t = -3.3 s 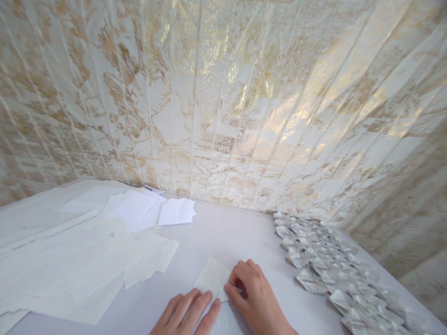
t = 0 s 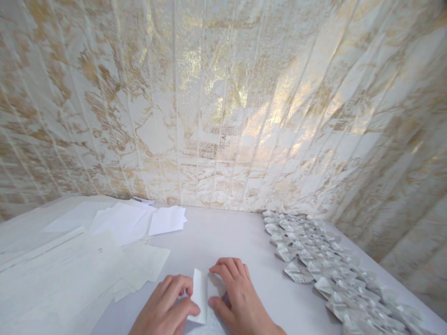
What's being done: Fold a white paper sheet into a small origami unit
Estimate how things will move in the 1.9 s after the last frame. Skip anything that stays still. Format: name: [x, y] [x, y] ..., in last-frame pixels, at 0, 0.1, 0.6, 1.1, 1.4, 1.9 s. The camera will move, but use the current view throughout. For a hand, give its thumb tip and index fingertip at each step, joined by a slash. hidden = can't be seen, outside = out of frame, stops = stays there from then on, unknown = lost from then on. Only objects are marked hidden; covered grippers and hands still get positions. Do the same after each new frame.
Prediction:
small white folded paper sheet: [206, 299] [206, 298] [201, 299] [202, 300] [201, 291] [200, 292]
right hand: [217, 302]/[208, 277] [216, 303]/[212, 272] [213, 311]/[204, 296] [217, 313]/[203, 290] [219, 311]/[202, 292] [216, 321]/[199, 294]

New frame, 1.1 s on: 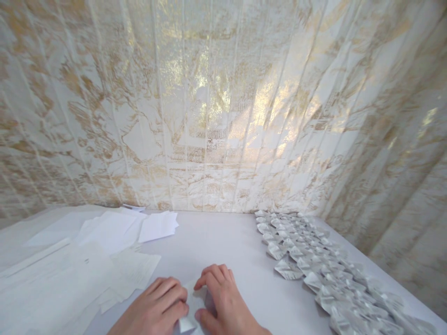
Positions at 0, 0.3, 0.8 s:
left hand: [179, 316]/[184, 325] [186, 300]/[187, 307] [177, 302]/[184, 307]

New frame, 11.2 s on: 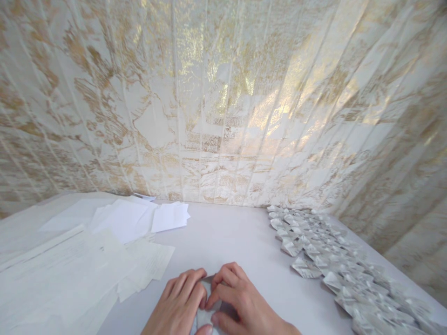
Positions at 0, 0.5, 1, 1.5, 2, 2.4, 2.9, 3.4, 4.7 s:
small white folded paper sheet: [207, 295] [207, 295] [207, 295] [208, 295] [208, 297] [208, 297] [207, 308] [209, 306] [207, 300]
right hand: [212, 321]/[203, 313] [215, 317]/[205, 313] [218, 315]/[207, 313] [218, 312]/[206, 312] [218, 311]/[206, 311] [218, 310]/[206, 313] [222, 308]/[209, 306] [213, 323]/[204, 304] [214, 310]/[216, 308]

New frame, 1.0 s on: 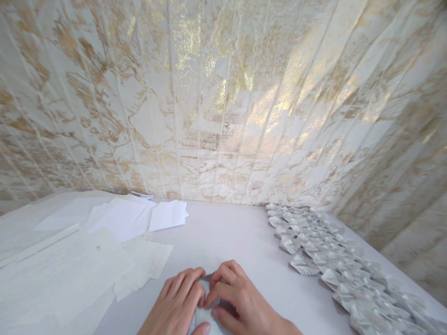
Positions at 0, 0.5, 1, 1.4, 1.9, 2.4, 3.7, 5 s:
small white folded paper sheet: [205, 293] [206, 293] [206, 295] [206, 295] [205, 307] [207, 304] [205, 298] [205, 305]
right hand: [216, 313]/[205, 312] [216, 310]/[204, 311] [216, 309]/[204, 310] [216, 308]/[204, 311] [220, 306]/[207, 304] [212, 321]/[202, 303] [212, 308]/[214, 306] [219, 319]/[215, 291]

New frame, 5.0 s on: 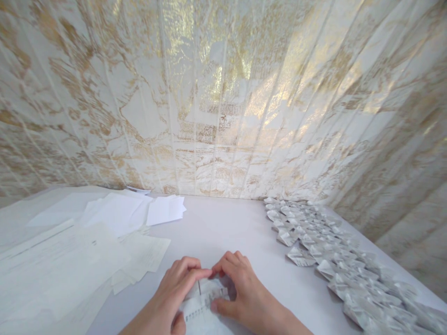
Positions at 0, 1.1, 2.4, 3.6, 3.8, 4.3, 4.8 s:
small white folded paper sheet: [203, 296] [208, 299] [203, 284] stops
left hand: [170, 319]/[213, 276] [177, 321]/[202, 297] [196, 290]/[192, 304] stops
right hand: [217, 309]/[212, 283] [226, 295]/[215, 294] [214, 288]/[217, 296] [209, 294]/[217, 295] [209, 290]/[217, 293] stops

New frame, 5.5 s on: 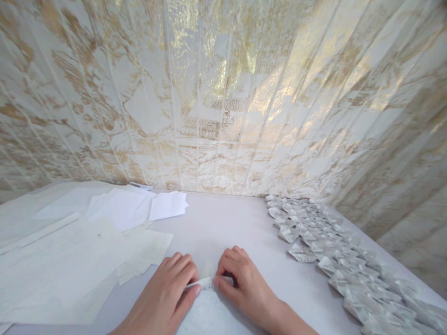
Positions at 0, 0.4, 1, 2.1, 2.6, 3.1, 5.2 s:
small white folded paper sheet: [206, 275] [206, 276] [205, 279] [205, 282] [212, 281] [213, 279] [211, 294]
left hand: [199, 282]/[193, 294] [199, 280]/[191, 291] [196, 284]/[189, 291] [192, 281]/[194, 286] [185, 298]/[200, 300] [178, 299]/[191, 293] [203, 287]/[208, 268]
right hand: [217, 280]/[221, 286] [217, 284]/[224, 287] [219, 289]/[223, 290] [219, 289]/[212, 304] [234, 291]/[226, 308] [249, 285]/[230, 303] [219, 287]/[195, 284]

